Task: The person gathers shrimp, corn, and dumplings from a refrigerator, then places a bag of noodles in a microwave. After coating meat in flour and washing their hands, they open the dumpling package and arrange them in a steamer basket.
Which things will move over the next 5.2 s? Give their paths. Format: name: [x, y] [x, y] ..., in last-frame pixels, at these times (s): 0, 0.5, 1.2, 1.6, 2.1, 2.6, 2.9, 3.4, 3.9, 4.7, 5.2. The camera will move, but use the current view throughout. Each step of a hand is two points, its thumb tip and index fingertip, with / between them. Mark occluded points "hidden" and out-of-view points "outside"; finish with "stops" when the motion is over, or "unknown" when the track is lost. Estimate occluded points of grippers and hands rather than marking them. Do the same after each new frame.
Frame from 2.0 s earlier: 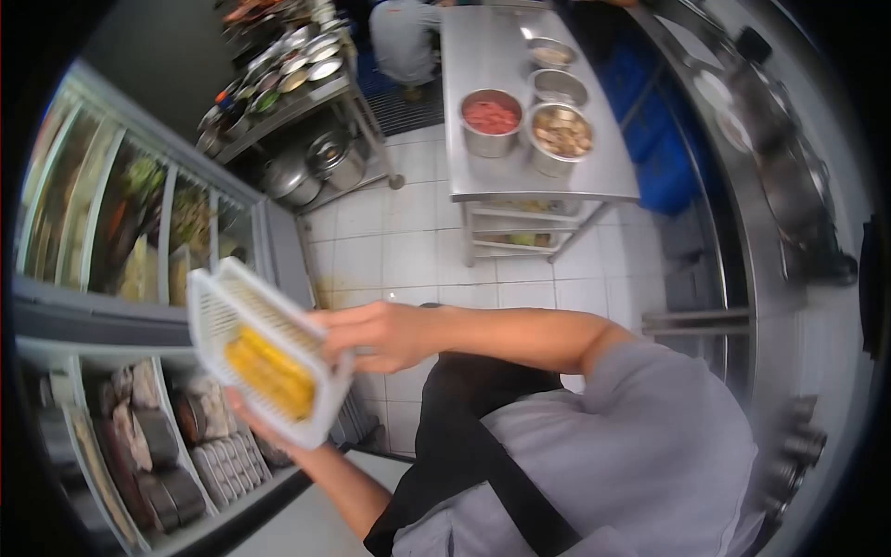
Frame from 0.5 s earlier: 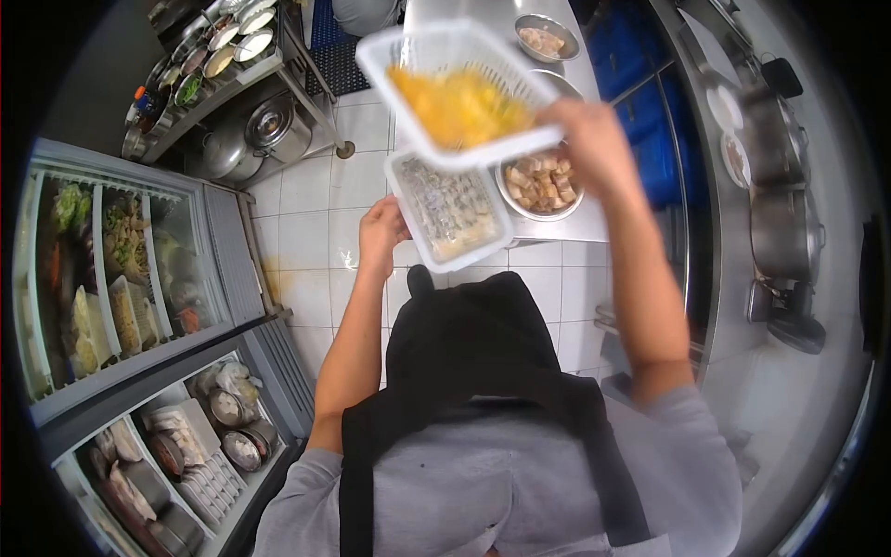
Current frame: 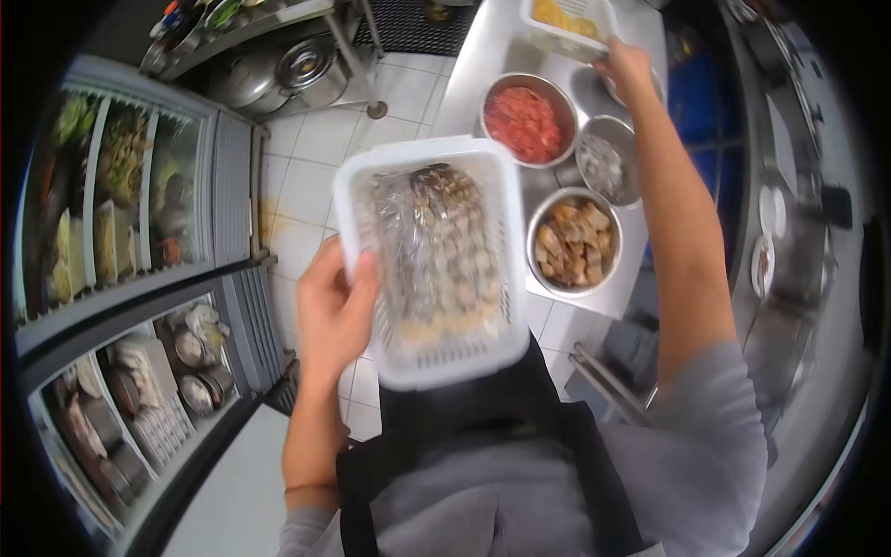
white basket of corn: [568, 19] [558, 25] [547, 32] stops
white basket of shrimp: [432, 262] [443, 235] [398, 210] [378, 209] [392, 223] [427, 233] [448, 237] [465, 230] stops
bunch of raw shrimp: [457, 244] [487, 214] [404, 183] [368, 172] [365, 197] [429, 241] [489, 256] [603, 358] [716, 501] [666, 402] [635, 277]
left hand: [371, 253]/[375, 239] [309, 317]/[294, 264] [321, 234]/[324, 217] [290, 254]/[290, 243] [287, 275]/[287, 268] [351, 260]/[350, 253] [392, 259]/[388, 270] [575, 380]/[603, 357] [730, 518]/[750, 462] [675, 398]/[674, 384] [643, 320]/[646, 300]
right hand: [607, 33]/[599, 41] [581, 57]/[582, 61] [413, 193]/[436, 154] [330, 211]/[363, 172] [333, 241]/[347, 214] [399, 245]/[415, 219] [463, 287]/[481, 259] [638, 439]/[651, 440] [724, 509]/[724, 514] [695, 422]/[699, 417] [664, 305]/[669, 298]

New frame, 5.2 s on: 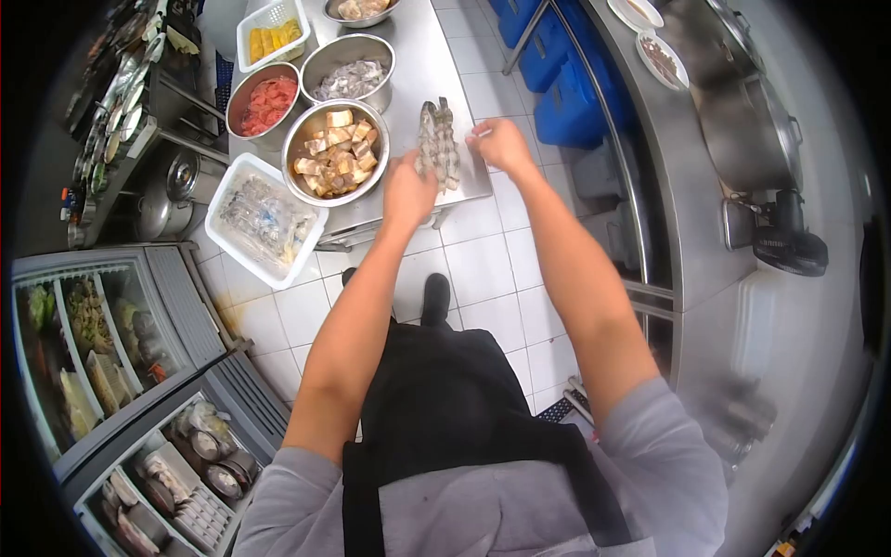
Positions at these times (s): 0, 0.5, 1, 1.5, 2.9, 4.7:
white basket of corn: [273, 35] [273, 35] [273, 35] [230, 35] [132, 517] hidden
left hand: [428, 168]/[417, 148] [374, 193]/[380, 173] [199, 64]/[203, 75] [174, 48]/[177, 52] unknown
right hand: [463, 139]/[476, 130] [447, 151]/[439, 132] [387, 130]/[393, 125] [299, 151]/[311, 151] unknown

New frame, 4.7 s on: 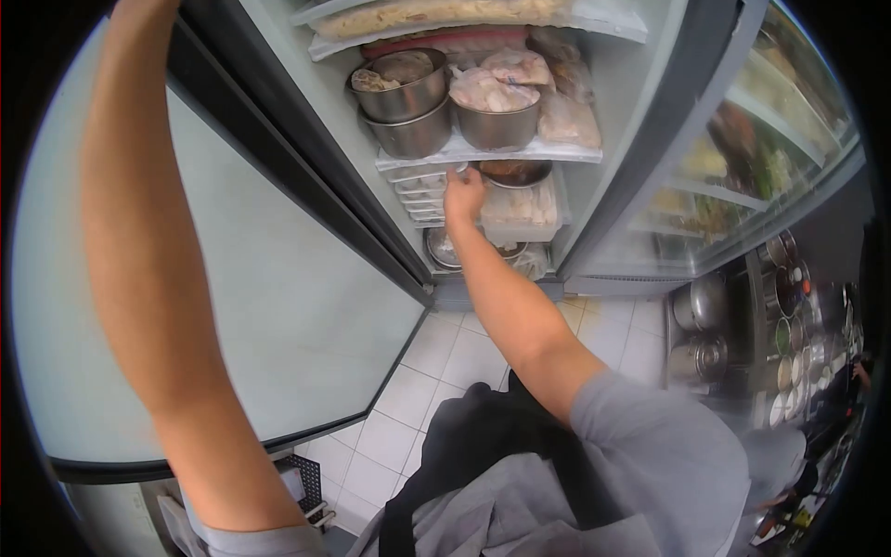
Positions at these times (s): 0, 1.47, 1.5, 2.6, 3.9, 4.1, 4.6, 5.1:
bunch of raw shrimp: outside outside outside outside [702, 546] stops
white dumpling package: [425, 178] [655, 480] [667, 492] [732, 548] [700, 551] stops
right hand: [447, 169]/[467, 168] outside outside outside outside outside outside unknown

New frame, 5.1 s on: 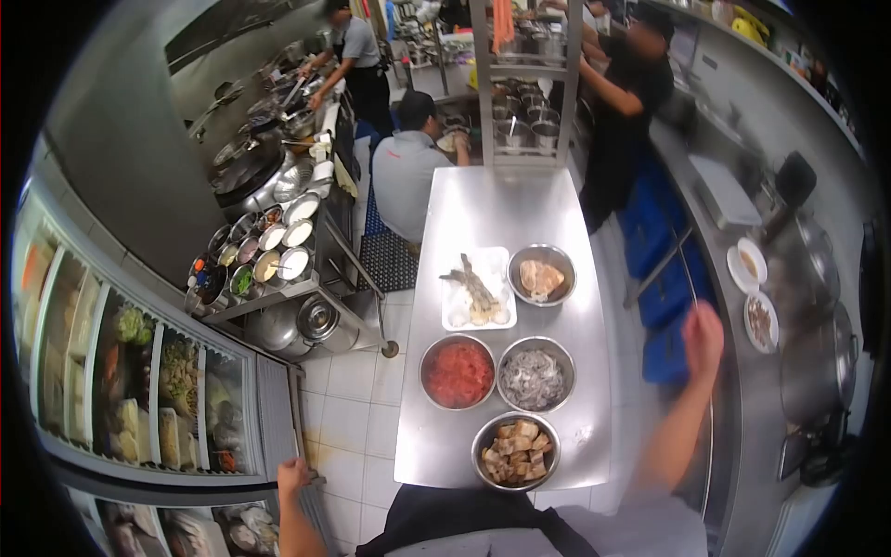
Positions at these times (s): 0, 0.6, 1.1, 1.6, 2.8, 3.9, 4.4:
glass refrigerator door: [146, 376] [146, 376] [146, 376] [146, 376] [147, 429] [144, 396] [191, 282]
left hand: [300, 454]/[305, 463] [327, 552]/[335, 554] outside outside unknown
right hand: [700, 309]/[693, 305] [632, 479]/[636, 474] [578, 514]/[588, 506] [541, 549]/[549, 538] unknown

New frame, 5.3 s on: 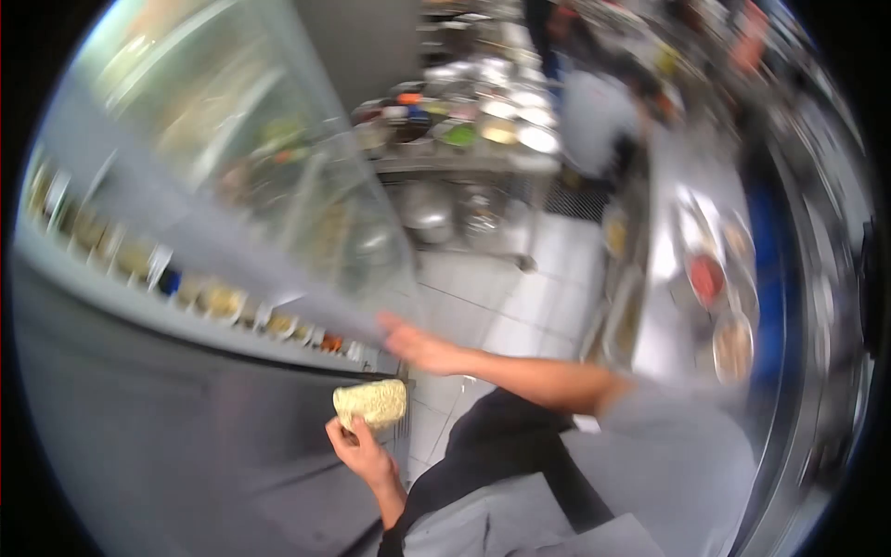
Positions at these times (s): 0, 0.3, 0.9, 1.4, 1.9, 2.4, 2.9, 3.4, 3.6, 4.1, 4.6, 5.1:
bunch of raw shrimp: [697, 217] [697, 217] [697, 217] [697, 217] [697, 217] [697, 217] [697, 217] [697, 217] [697, 217] [704, 223] [721, 206] [762, 175]
white dumpling package: [700, 223] [700, 223] [700, 223] [700, 223] [700, 223] [726, 219] [738, 211] [738, 211] [738, 211] [735, 214] [742, 199] [769, 170]
steel bowl with pale raw meat: [737, 234] [737, 234] [737, 234] [737, 234] [737, 234] [737, 234] [737, 234] [737, 234] [737, 234] [737, 234] [752, 226] [788, 189]
bag of yellow noodles: [370, 404] [481, 383] [726, 386] [816, 369] [815, 321] [807, 279] [799, 214] [779, 185] [793, 199] [787, 237] [785, 228] [801, 186]
glass refrigerator door: [258, 181] [263, 188] [294, 219] [294, 219] [294, 219] [294, 219] [294, 219] [294, 219] [294, 219] [294, 219] [294, 219] hidden
left hand: [356, 415]/[352, 412] [425, 364]/[394, 346] [492, 262]/[457, 257] [757, 251]/[745, 247] [735, 220]/[719, 215] [738, 213]/[730, 209] [792, 201]/[791, 203] [771, 182]/[767, 171] [793, 189]/[781, 187] [733, 209]/[728, 211] [741, 187]/[739, 186] [770, 157]/[770, 155]
right hand: [390, 342]/[383, 316] [482, 410]/[468, 380] [722, 393]/[721, 384] [813, 367]/[813, 364] [814, 317]/[812, 315] [806, 277]/[803, 277] [806, 224]/[802, 218] [792, 193]/[783, 189] [792, 189]/[788, 192] [779, 225]/[779, 234] [778, 215]/[777, 221] [799, 180]/[797, 179]

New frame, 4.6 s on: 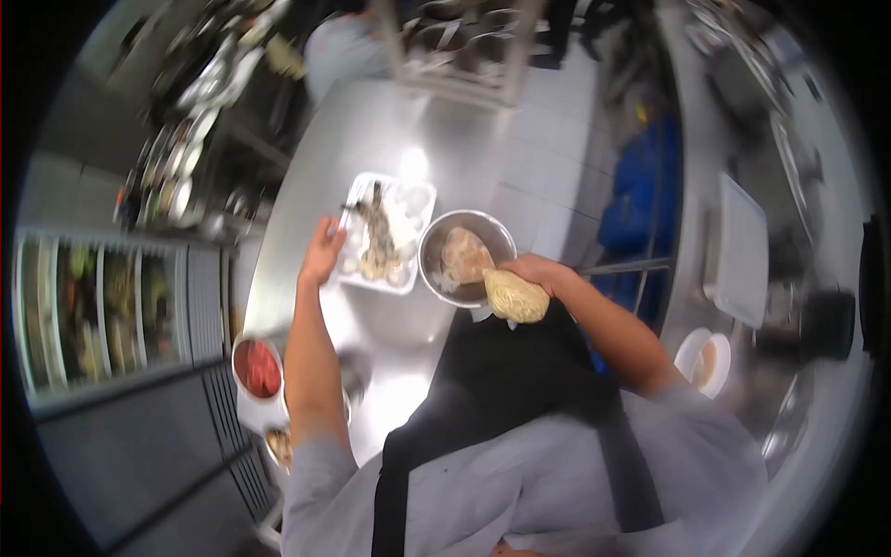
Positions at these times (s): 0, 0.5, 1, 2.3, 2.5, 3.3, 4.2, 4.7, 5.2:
bunch of raw shrimp: [377, 231] [613, 121] [635, 25] outside outside stops
white dumpling package: [384, 233] [629, 113] [641, 21] outside [668, 0] stops
steel bowl with pale raw meat: [468, 258] [687, 148] [686, 66] outside stops
bag of yellow noodles: [515, 297] [704, 159] [689, 58] outside outside hidden hidden hidden hidden
left hand: [342, 226]/[337, 225] [621, 86]/[619, 84] outside outside outside unknown
right hand: [496, 265]/[494, 277] [706, 142]/[699, 140] [692, 54]/[686, 49] outside outside unknown

